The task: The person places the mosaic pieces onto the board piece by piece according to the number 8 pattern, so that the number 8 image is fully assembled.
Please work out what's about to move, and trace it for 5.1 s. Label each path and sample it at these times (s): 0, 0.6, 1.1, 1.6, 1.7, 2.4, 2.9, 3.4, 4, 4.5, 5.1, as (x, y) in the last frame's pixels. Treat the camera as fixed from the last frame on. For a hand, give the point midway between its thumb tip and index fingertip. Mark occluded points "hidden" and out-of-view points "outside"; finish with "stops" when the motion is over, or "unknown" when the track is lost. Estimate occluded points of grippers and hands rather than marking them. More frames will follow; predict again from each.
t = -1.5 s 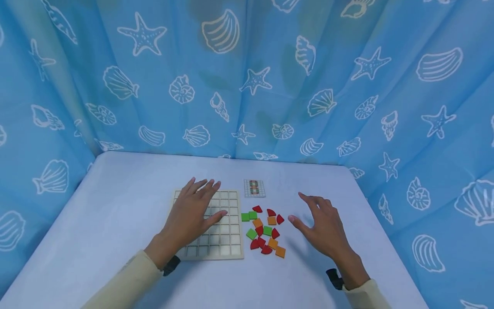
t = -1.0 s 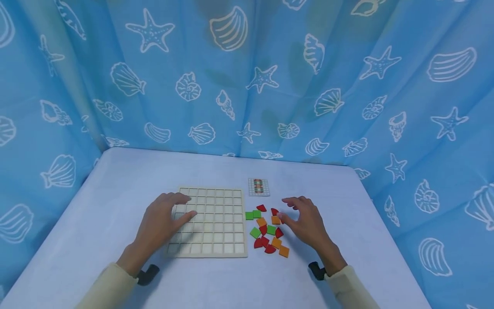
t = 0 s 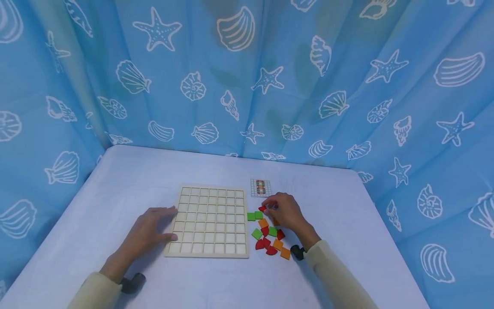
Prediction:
red quarter-circle mosaic piece: (262, 209) (258, 204) (242, 199) (230, 197) (227, 197) (209, 199) (205, 198) stops
right hand: (266, 206) (262, 203) (246, 197) (234, 193) (232, 194) (216, 195) (214, 194) (212, 196) (211, 197) (221, 196) (249, 198)

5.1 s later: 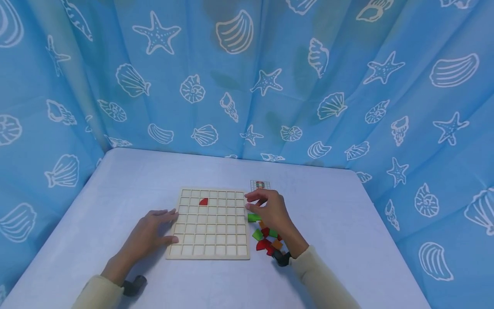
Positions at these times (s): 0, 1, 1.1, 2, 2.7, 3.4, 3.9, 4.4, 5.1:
orange square mosaic piece: (262, 225) (263, 224) (263, 224) (255, 216) (236, 205) (218, 202) (212, 202) stops
right hand: (249, 199) (267, 220) (267, 221) (259, 212) (241, 201) (223, 198) (219, 198) (222, 200) (248, 202)

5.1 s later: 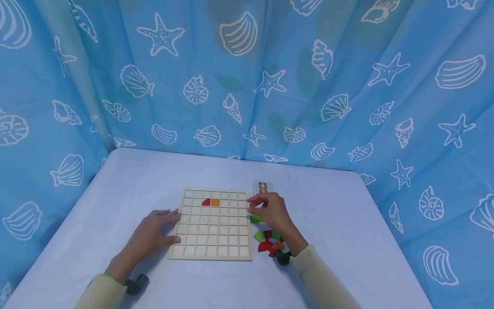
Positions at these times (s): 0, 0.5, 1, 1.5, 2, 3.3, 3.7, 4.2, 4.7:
red quarter-circle mosaic piece: hidden hidden (278, 215) (276, 215) (264, 209) (226, 201) stops
right hand: (251, 203) (275, 210) (281, 213) (279, 213) (267, 207) (232, 199) (229, 201) (234, 200) (251, 203)

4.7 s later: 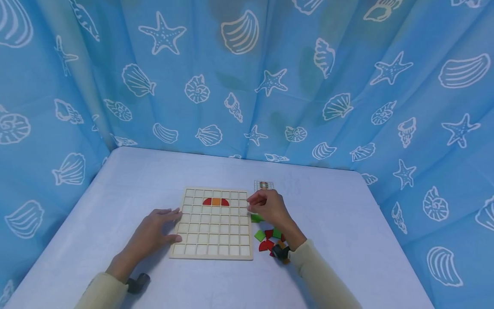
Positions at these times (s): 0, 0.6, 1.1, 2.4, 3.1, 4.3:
green square mosaic piece: (260, 219) (262, 217) (262, 217) (232, 210) (215, 206) (206, 209)
right hand: (252, 203) (263, 211) (265, 214) (238, 204) (222, 202) (213, 207)

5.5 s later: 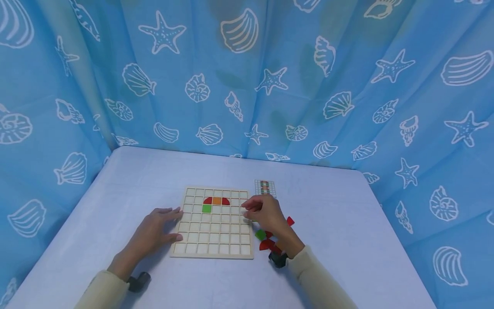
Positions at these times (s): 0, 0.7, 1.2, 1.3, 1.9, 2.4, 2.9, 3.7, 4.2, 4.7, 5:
green square mosaic piece: hidden (256, 217) (255, 217) (255, 215) (243, 211) (232, 208) (226, 209) stops
right hand: (247, 208) (258, 214) (258, 213) (258, 211) (247, 206) (236, 204) (231, 205) (232, 209) (247, 206) (264, 211) (267, 218)

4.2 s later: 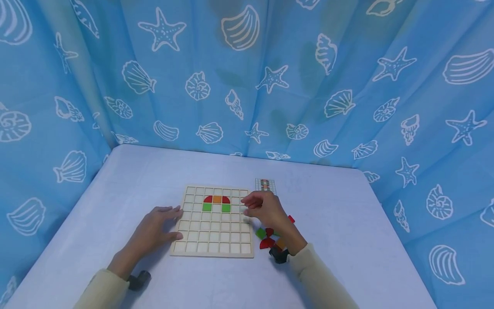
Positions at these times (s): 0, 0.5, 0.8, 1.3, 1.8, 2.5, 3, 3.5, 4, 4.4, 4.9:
red quarter-circle mosaic piece: (269, 232) (269, 232) (269, 232) (269, 232) (268, 229) (250, 217) (232, 215) (218, 215) (208, 216) stops
right hand: (247, 205) (264, 210) (268, 217) (270, 226) (272, 225) (254, 214) (238, 211) (225, 211) (217, 211) stops

